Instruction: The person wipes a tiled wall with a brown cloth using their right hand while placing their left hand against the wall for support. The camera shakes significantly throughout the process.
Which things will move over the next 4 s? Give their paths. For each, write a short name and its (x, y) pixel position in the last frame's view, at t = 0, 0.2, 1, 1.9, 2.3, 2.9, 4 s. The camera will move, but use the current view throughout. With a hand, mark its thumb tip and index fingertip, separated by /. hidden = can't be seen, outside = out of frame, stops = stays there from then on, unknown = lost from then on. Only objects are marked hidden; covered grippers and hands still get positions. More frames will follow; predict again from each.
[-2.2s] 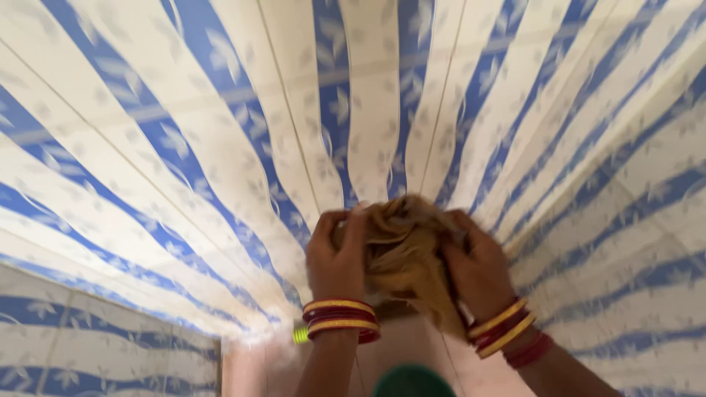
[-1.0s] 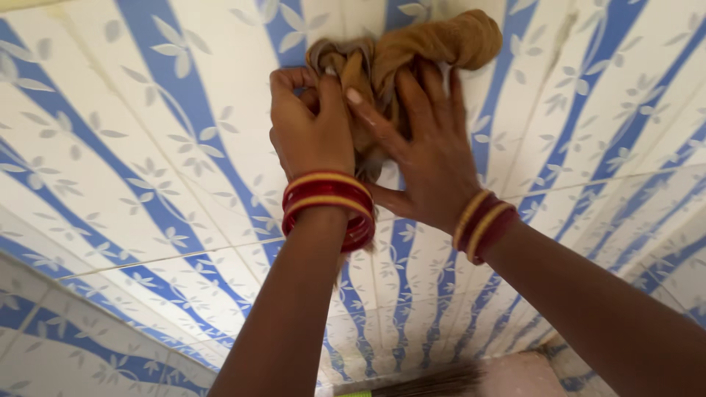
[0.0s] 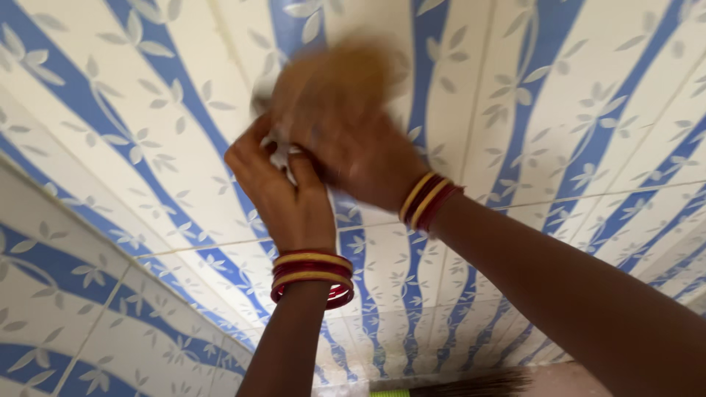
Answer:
brown cloth: (331, 88) (298, 174) (326, 241) (189, 129) (86, 197) (235, 125) (576, 58)
left hand: (299, 155)/(271, 126) (289, 195)/(254, 173) (229, 234)/(215, 214) (211, 211)/(192, 178) (152, 292)/(123, 283) (214, 233)/(175, 196) (536, 49)/outside
right hand: (311, 168)/(297, 122) (333, 208)/(311, 209) (352, 246)/(306, 256) (200, 184)/(161, 96) (148, 236)/(96, 222) (257, 159)/(224, 97) (562, 98)/(618, 10)

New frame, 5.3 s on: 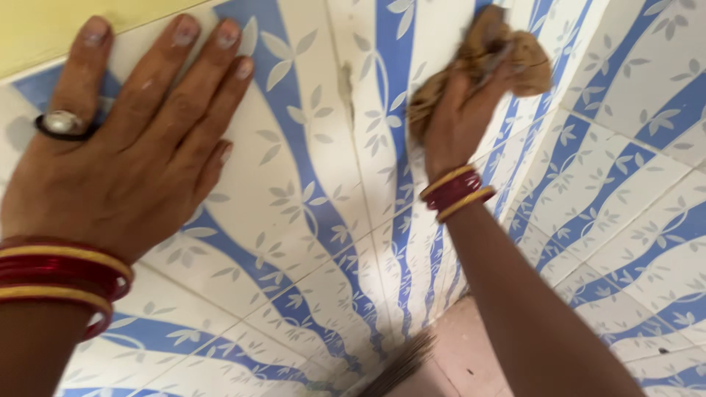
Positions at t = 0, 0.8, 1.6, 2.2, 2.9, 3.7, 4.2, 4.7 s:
brown cloth: (483, 72) (511, 11) (479, 20) (409, 111) (426, 114) (468, 92) (355, 187) (297, 260)
left hand: (214, 150)/(235, 57) (374, 80)/(413, 9) (341, 93)/(374, 29) (365, 90)/(399, 11) (378, 78)/(405, 14) (360, 201)/(340, 152) (351, 253)/(310, 214) (286, 316)/(224, 293)
right hand: (459, 73)/(513, 43) (478, 47)/(534, 6) (455, 68)/outside (411, 134)/(409, 105) (394, 171)/(407, 121) (438, 131)/(463, 70) (343, 221)/(323, 188) (321, 260)/(302, 277)

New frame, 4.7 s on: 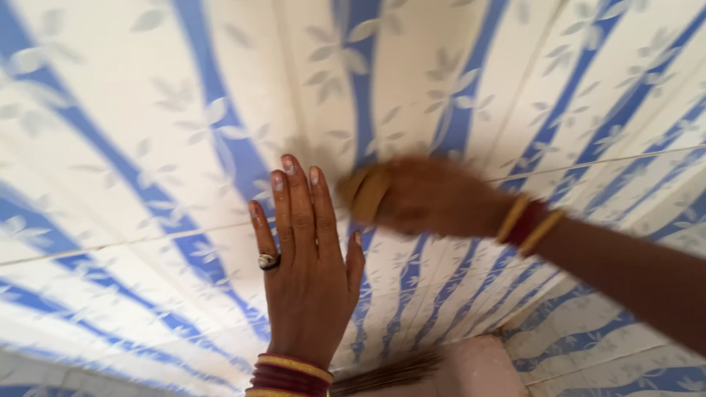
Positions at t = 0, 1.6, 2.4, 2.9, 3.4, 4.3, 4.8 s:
brown cloth: (373, 193) (88, 183) outside (88, 268) (173, 325) (297, 2) outside
left hand: (354, 231)/(310, 173) (98, 318)/outside (43, 362)/outside (81, 373)/outside (151, 355)/(83, 342) (257, 31)/outside outside
right hand: (395, 204)/(374, 211) (123, 254)/(72, 232) (7, 303)/outside (73, 275)/(30, 241) (179, 333)/(139, 323) outside outside

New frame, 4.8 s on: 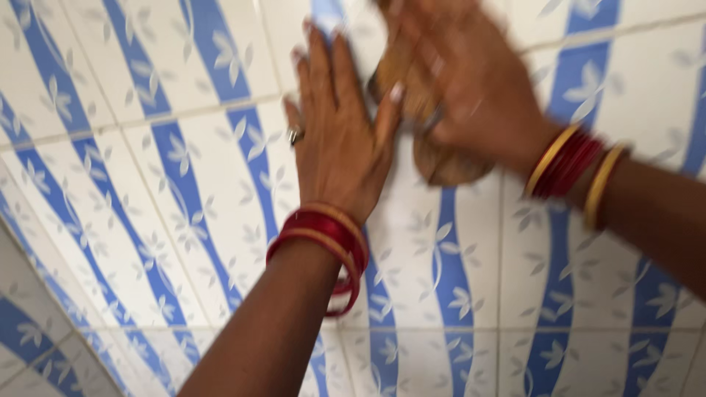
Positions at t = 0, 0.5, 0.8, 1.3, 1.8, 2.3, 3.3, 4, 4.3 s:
brown cloth: (425, 99) (468, 157) (492, 260) (500, 282) (448, 267) (561, 196) (579, 185) (617, 199) (488, 230)
left hand: (400, 91)/(346, 27) (440, 166)/(398, 100) (467, 259)/(435, 211) (476, 288)/(448, 248) (422, 266)/(414, 233) (431, 273)/(409, 236) (428, 278)/(409, 240) stops
right hand: (417, 124)/(384, 20) (479, 197)/(431, 119) (484, 277)/(460, 244) (481, 283)/(482, 262) (438, 272)/(436, 243) (552, 188)/(587, 157) (549, 189)/(600, 144) (571, 203)/(659, 157) (487, 243)/(483, 189)

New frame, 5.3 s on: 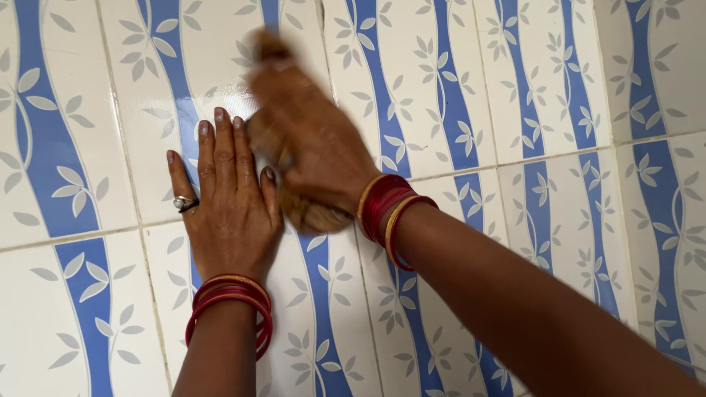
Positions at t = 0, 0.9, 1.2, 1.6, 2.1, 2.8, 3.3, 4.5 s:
brown cloth: (289, 138) (433, 94) (344, 153) (424, 132) (476, 127) (460, 151) (512, 121) outside
left hand: (266, 172)/(238, 118) (267, 171)/(241, 118) (288, 176)/(274, 127) (338, 161)/(285, 120) (352, 158)/(340, 118) (390, 152)/(402, 112) (430, 143)/(419, 99) outside
right hand: (291, 155)/(263, 73) (413, 99)/(436, 27) (345, 154)/(335, 96) (401, 153)/(407, 98) (455, 142)/(478, 78) (449, 170)/(454, 101) (491, 138)/(529, 60) outside

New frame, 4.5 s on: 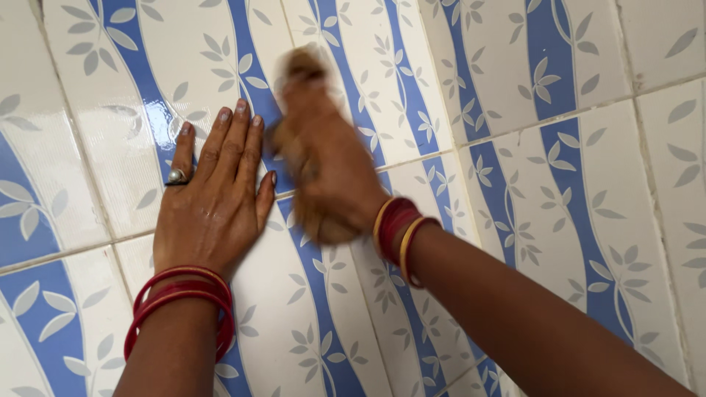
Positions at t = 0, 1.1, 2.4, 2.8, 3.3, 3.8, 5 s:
brown cloth: (309, 149) (405, 154) (309, 359) (321, 323) (319, 302) (309, 307) (297, 296)
left hand: (272, 176)/(256, 115) (267, 171)/(254, 114) (290, 363)/(269, 297) (257, 389)/(231, 314) outside/(200, 325) (161, 374)/(161, 312) (101, 385)/(93, 323)
right hand: (294, 178)/(290, 90) (386, 140)/(420, 97) (273, 377)/(293, 304) (296, 323)/(316, 263) (296, 315)/(315, 245) (286, 323)/(291, 260) (273, 303)/(293, 234)

